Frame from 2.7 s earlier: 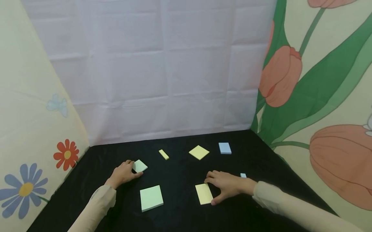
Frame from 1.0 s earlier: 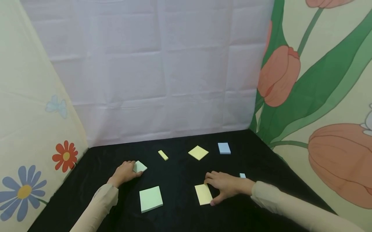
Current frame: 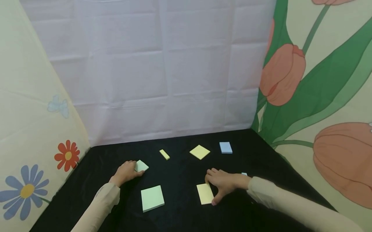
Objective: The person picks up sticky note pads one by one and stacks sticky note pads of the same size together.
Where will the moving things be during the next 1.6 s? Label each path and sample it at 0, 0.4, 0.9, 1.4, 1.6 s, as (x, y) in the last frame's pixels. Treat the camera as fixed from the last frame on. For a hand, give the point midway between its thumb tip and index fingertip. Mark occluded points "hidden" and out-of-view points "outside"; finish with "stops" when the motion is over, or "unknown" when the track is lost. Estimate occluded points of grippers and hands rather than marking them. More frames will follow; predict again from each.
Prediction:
right hand: (217, 194) (216, 192) (216, 192) (213, 189) (211, 189)

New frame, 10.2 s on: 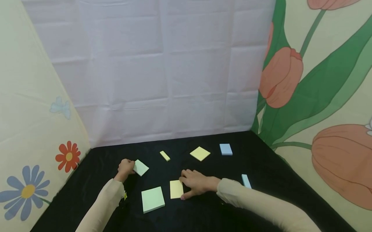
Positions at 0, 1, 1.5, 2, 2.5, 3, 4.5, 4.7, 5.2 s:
small green rectangular sticky note pad: (141, 168) (140, 167) (143, 167) (150, 169) (157, 171) (164, 173) (174, 180) (175, 181) (176, 184)
left hand: (140, 165) (140, 164) (145, 163) (152, 165) (160, 166) (167, 167) (179, 173) (180, 174) (182, 177)

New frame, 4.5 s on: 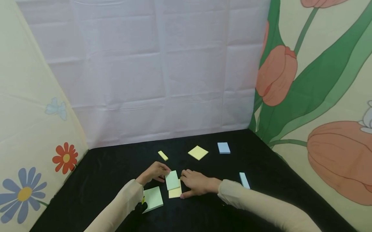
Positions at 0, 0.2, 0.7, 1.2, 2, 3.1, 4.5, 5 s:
left hand: (178, 173) (178, 173) (181, 176) (180, 177) (180, 179) (180, 180) (179, 188) (180, 189)

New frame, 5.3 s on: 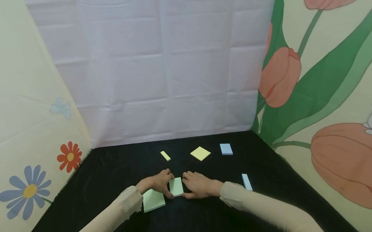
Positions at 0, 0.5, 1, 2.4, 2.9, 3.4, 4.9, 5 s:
right hand: (190, 189) (192, 188) (195, 182) (208, 170) (211, 168) (213, 165) (222, 160) (223, 160)

